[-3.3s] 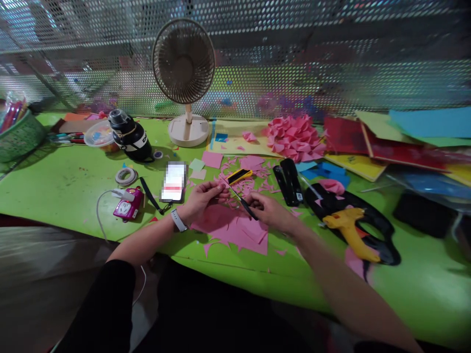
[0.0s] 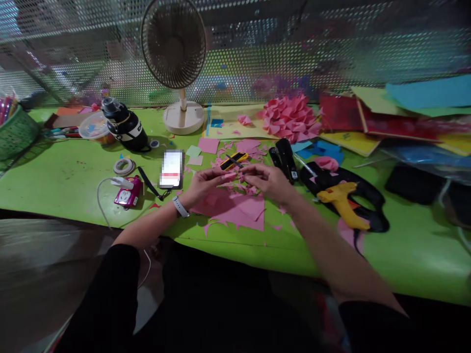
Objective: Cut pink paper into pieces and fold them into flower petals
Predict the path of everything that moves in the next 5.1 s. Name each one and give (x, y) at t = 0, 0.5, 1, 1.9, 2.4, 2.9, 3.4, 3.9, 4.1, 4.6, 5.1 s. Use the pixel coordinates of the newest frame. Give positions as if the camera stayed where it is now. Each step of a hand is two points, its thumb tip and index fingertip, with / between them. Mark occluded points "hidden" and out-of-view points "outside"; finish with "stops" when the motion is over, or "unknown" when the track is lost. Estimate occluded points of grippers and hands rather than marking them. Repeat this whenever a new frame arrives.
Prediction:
small folded pink paper piece: (231, 174) (231, 178) (230, 184) (232, 187) (233, 190) (232, 184) (230, 183) (228, 182) (229, 181) (230, 180) (227, 175)
left hand: (227, 177)/(228, 173) (229, 183)/(226, 181) (221, 190)/(219, 188) (229, 188)/(229, 188) (232, 195)/(229, 192) (231, 188)/(229, 184) (230, 187)/(227, 184) (230, 186)/(228, 182) (230, 185)/(226, 186) (230, 182)/(225, 184) (226, 177)/(221, 179)
right hand: (242, 177)/(238, 173) (241, 174)/(243, 175) (239, 186)/(240, 186) (233, 192)/(238, 192) (234, 193)/(237, 194) (234, 185)/(238, 186) (232, 184)/(238, 185) (232, 183)/(239, 178) (233, 182)/(238, 176) (233, 181)/(234, 179) (258, 164)/(254, 158)

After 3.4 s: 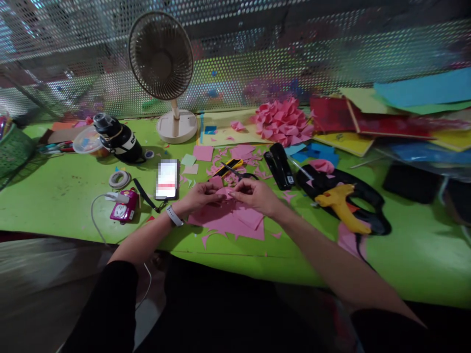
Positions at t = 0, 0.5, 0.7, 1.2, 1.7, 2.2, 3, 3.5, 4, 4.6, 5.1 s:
black stapler: (280, 166) (280, 166) (280, 166) (280, 166) (280, 166) (276, 166) (245, 203) (243, 202) stops
small folded pink paper piece: (226, 193) (224, 193) (225, 191) (226, 191) (222, 186) (219, 185) (218, 191) stops
left hand: (226, 198)/(223, 194) (226, 197)/(224, 192) (226, 196)/(222, 196) (226, 193)/(221, 195) (221, 188)/(217, 190) (217, 189)/(213, 190) (223, 198)/(219, 200) (225, 201)/(218, 202) unknown
right hand: (228, 195)/(235, 195) (228, 194)/(235, 188) (229, 193)/(234, 186) (229, 191)/(230, 189) (253, 173)/(249, 167) (276, 170)/(282, 153) (250, 207)/(241, 195) (219, 179)/(219, 175) (213, 178)/(213, 167) stops

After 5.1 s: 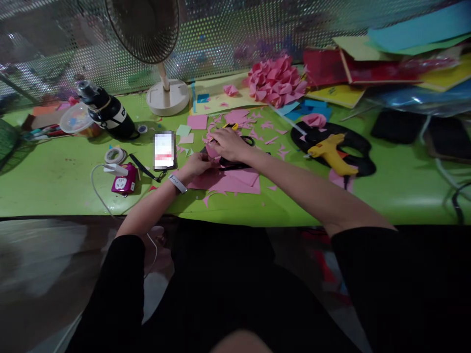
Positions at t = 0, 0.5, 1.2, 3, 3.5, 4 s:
black stapler: (238, 163) (237, 163) (238, 162) (253, 153) (242, 160) hidden
left hand: (220, 163)/(218, 165) (221, 163)/(216, 165) (222, 163)/(216, 164) (249, 148)/(246, 152) (215, 156)/(213, 155) (220, 161)/(218, 159)
right hand: (209, 143)/(206, 138) (208, 142)/(207, 138) (209, 143)/(206, 138) (192, 138)/(192, 126) (222, 141)/(220, 144) unknown

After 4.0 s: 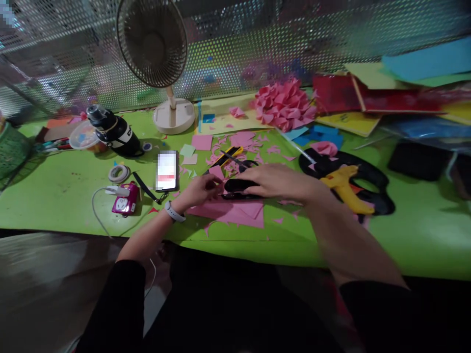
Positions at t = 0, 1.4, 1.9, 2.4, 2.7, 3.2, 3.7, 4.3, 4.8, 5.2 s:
small folded pink paper piece: (218, 177) (210, 166) (202, 163) (205, 165) (201, 165) (212, 173) (214, 176) stops
left hand: (224, 188)/(222, 186) (209, 168)/(206, 169) (203, 164)/(201, 165) (205, 165)/(203, 169) (202, 163)/(201, 165) (211, 171)/(209, 175) (211, 171)/(211, 178) (212, 174)/(215, 179) (218, 179)/(218, 181) (214, 174)/(217, 179)

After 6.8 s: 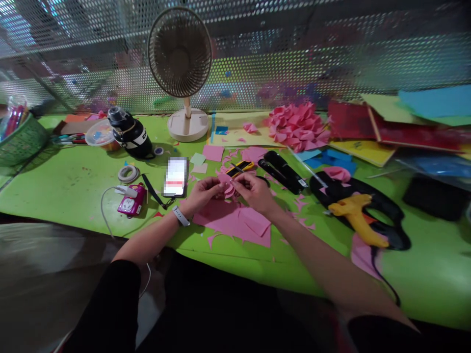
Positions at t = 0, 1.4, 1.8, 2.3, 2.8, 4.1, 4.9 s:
small folded pink paper piece: (227, 187) (223, 180) (213, 171) (209, 170) (211, 175) (196, 157) (219, 188)
left hand: (227, 185)/(223, 186) (221, 179)/(218, 183) (215, 173)/(209, 171) (212, 172)/(209, 175) (213, 174)/(211, 177) (198, 158)/(194, 162) (223, 182)/(216, 184)
right hand: (230, 183)/(233, 186) (247, 170)/(247, 173) (260, 171)/(258, 172) (228, 189)/(226, 171) (235, 171)/(237, 162) (242, 180)/(236, 173) (245, 182)/(236, 175)

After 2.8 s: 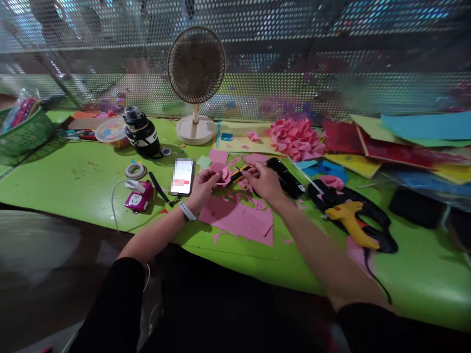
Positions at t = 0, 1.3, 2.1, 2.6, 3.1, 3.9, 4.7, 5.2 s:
black-handled scissors: hidden hidden hidden (264, 179) (258, 184) (271, 171) (249, 187) (249, 188)
small folded pink paper piece: (220, 174) (207, 156) (226, 188) (229, 176) (227, 176) (242, 202) (224, 174) (221, 171)
left hand: (224, 173)/(219, 177) (210, 157)/(204, 161) (232, 182)/(223, 184) (232, 179)/(226, 180) (231, 182)/(223, 179) (248, 200)/(244, 205) (231, 177)/(222, 180) (228, 176)/(220, 178)
right hand: (241, 173)/(243, 165) (248, 181)/(242, 175) (251, 183)/(243, 177) (254, 185)/(252, 180) (258, 192)/(263, 190) (253, 184)/(264, 175) (243, 196)/(247, 191) (243, 197)/(247, 193)

